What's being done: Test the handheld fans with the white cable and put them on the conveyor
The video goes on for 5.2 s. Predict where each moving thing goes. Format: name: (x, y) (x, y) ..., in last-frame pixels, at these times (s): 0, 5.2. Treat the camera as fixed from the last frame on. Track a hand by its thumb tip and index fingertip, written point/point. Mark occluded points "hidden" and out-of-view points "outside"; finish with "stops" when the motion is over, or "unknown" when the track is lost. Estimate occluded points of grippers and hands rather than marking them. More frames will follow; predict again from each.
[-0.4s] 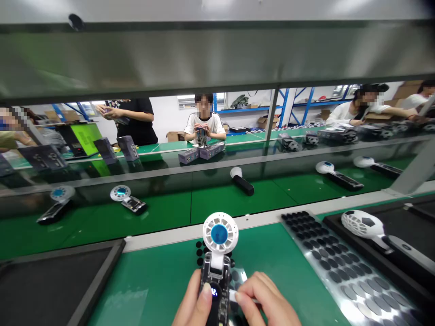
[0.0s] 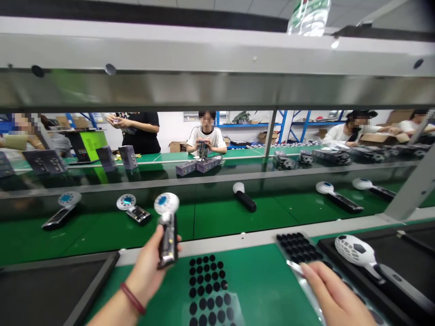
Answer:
white charging cable: (299, 274) (259, 265)
white and black handheld fan: (167, 228) (267, 200)
white and black handheld fan: (244, 197) (171, 232)
right hand: (291, 265)/(289, 276) (253, 270)/(257, 278)

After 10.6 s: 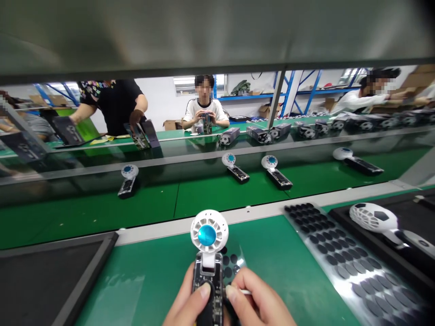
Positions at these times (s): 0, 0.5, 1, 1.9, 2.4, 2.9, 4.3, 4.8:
white and black handheld fan: hidden (205, 267) (206, 268) (218, 176) (254, 171) stops
white and black handheld fan: (235, 167) (235, 167) (235, 167) (235, 167) (285, 152) (314, 132) (190, 238) (192, 238)

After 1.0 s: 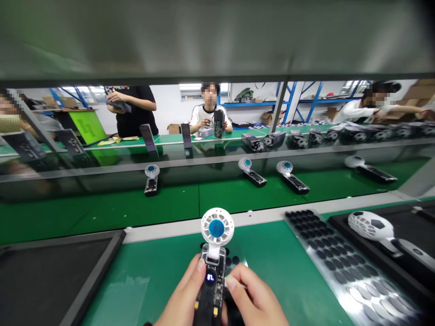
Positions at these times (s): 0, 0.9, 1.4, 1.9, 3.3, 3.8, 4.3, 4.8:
white charging cable: hidden (210, 243) hidden hidden (209, 241) (205, 247) (216, 238) (219, 252)
white and black handheld fan: (214, 263) (224, 181) (257, 178) stops
white and black handheld fan: (251, 171) (251, 171) (264, 169) (269, 163) (202, 241) (204, 241) (203, 240) (193, 244)
left hand: (209, 256)/(214, 250) (224, 176)/(221, 170) (288, 178)/(283, 174) (271, 165)/(264, 160) (214, 261)/(201, 245) (214, 261)/(203, 246) (217, 261)/(200, 243) (194, 243)/(195, 234)

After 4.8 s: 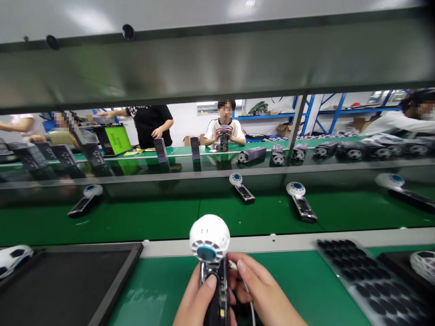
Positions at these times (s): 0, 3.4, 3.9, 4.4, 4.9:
white charging cable: (243, 283) (242, 256) (219, 281) (217, 290) (216, 297)
white and black handheld fan: (212, 267) (250, 204) stops
white and black handheld fan: (241, 188) hidden (209, 277) (208, 279) (209, 281)
right hand: (235, 261)/(225, 269) (235, 257)/(235, 259) (218, 284)/(213, 290) (219, 291)/(213, 297) (228, 298)/(216, 302)

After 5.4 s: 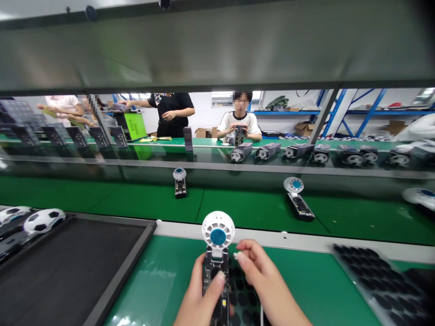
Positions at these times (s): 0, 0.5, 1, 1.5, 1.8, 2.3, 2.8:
white charging cable: (239, 258) (233, 273) (234, 271) (253, 242) (232, 262) stops
white and black handheld fan: (217, 264) (211, 261) (216, 261) (163, 214) (196, 203) (199, 186) (199, 186)
white and black handheld fan: (179, 182) (179, 182) (179, 182) (179, 182) (179, 182) (213, 181) (226, 183)
left hand: (225, 271)/(211, 253) (216, 260)/(213, 257) (210, 256)/(213, 252) (168, 215)/(172, 218) (195, 203)/(193, 200) (219, 186)/(218, 182) (226, 185)/(226, 186)
right hand: (237, 254)/(236, 254) (231, 267)/(235, 281) (230, 268)/(232, 283) (251, 244)/(253, 252) (233, 263)/(226, 264) (237, 264)/(224, 261) (237, 266)/(228, 264)

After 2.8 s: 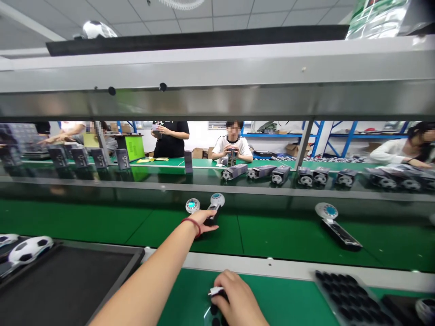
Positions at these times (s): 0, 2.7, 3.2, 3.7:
white charging cable: (216, 291) (220, 292) (230, 304) (222, 323)
white and black handheld fan: (214, 208) (204, 280) (205, 283) (205, 286)
left hand: (216, 210)/(216, 210) (219, 325)/(206, 291) unknown
right hand: (223, 298)/(214, 296) (217, 298)/(213, 289) (231, 298)/(224, 309) (223, 316)/outside

